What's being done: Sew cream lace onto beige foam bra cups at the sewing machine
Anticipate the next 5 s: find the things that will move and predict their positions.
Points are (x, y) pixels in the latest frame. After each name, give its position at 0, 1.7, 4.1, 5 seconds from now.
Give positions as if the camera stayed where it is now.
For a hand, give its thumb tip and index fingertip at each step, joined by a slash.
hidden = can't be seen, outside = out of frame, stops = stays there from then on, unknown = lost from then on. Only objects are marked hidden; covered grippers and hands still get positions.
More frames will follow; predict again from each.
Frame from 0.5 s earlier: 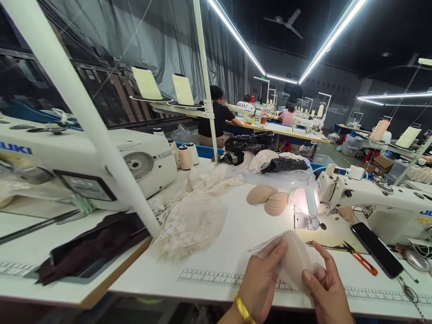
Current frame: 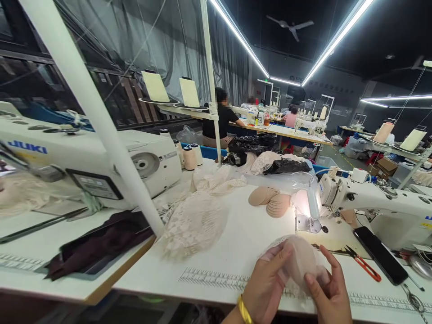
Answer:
beige foam bra cup with cream lace: (299, 261) (312, 253) (304, 236) (310, 244)
left hand: (293, 244)/(298, 238) (299, 256)/(305, 262) (301, 236)/(301, 236) (299, 235)/(304, 239)
right hand: (309, 274)/(320, 248) (321, 235)/(315, 243) (330, 228)/(321, 227) (322, 237)/(317, 239)

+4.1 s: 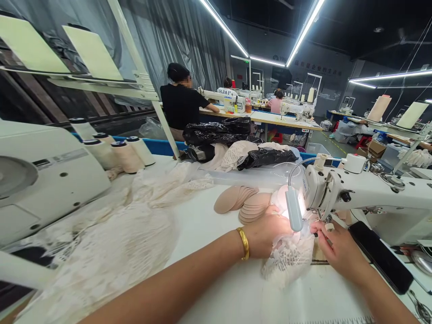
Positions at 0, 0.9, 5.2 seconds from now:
beige foam bra cup with cream lace: (290, 247) (298, 256) hidden
left hand: (286, 247)/(286, 247) (283, 247)/(291, 250) (387, 166)/(386, 168)
right hand: (322, 233)/(311, 232) (313, 246)/(306, 249) (398, 264)/(392, 260)

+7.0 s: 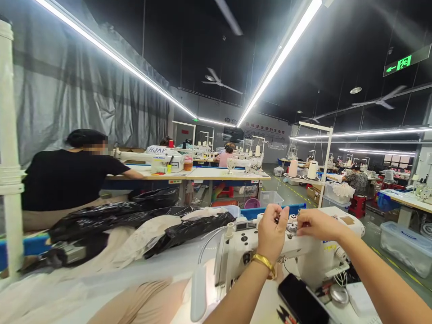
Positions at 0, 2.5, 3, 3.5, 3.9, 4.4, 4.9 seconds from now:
right hand: (295, 228)/(297, 229) (292, 220)/(292, 219) unknown

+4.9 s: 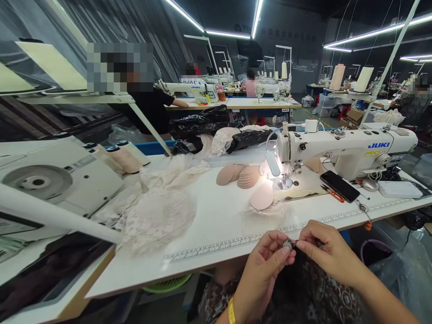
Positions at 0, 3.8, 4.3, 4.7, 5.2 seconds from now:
beige foam bra cup with cream lace: (263, 197) (259, 204) (264, 249) (269, 244) (272, 255)
right hand: (297, 243)/(302, 251) (272, 201)/(268, 207) (274, 232)/(281, 235) (287, 223)/(292, 231) (279, 256)/(284, 261)

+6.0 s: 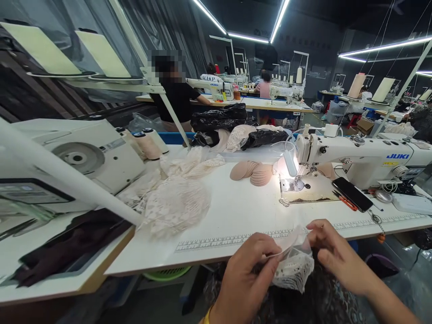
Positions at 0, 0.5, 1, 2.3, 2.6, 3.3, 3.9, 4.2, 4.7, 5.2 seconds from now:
beige foam bra cup with cream lace: (293, 261) (289, 258) (289, 263) (283, 290) (268, 273) (292, 290) (267, 272) (242, 168) (265, 175) (265, 175)
left hand: (276, 255)/(281, 260) (280, 242)/(272, 250) (282, 249)/(276, 254) (297, 252)/(289, 269) (274, 230)/(277, 233) (290, 248)/(294, 244) (277, 230)/(272, 240) (273, 177)/(275, 184) (282, 192)/(284, 197) (292, 184)/(291, 187)
right hand: (309, 249)/(307, 231) (311, 237)/(308, 224) (299, 235)/(303, 246) (312, 274)/(315, 289) (319, 311)/(321, 311) (310, 247)/(312, 255) (333, 225)/(336, 237) (319, 242)/(316, 246) (299, 194)/(294, 197) (299, 194)/(293, 193)

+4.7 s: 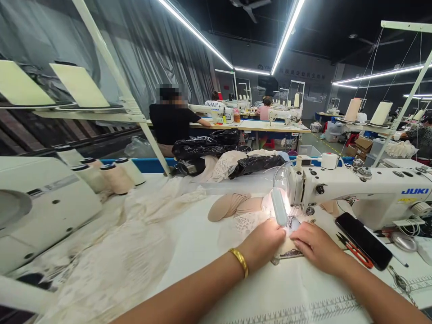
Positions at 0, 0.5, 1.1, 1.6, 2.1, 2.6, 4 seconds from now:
beige foam bra cup with cream lace: (255, 219) (255, 219) (255, 219) (255, 219) (267, 303) outside (283, 274)
left hand: (276, 239)/(279, 247) (289, 229)/(286, 235) (285, 226)/(284, 234) unknown
right hand: (299, 241)/(293, 245) (299, 239)/(290, 238) (299, 237)/(292, 236) (296, 240)/(291, 235) (285, 311)/(292, 267) (301, 314)/(305, 269) (298, 250)/(293, 262)

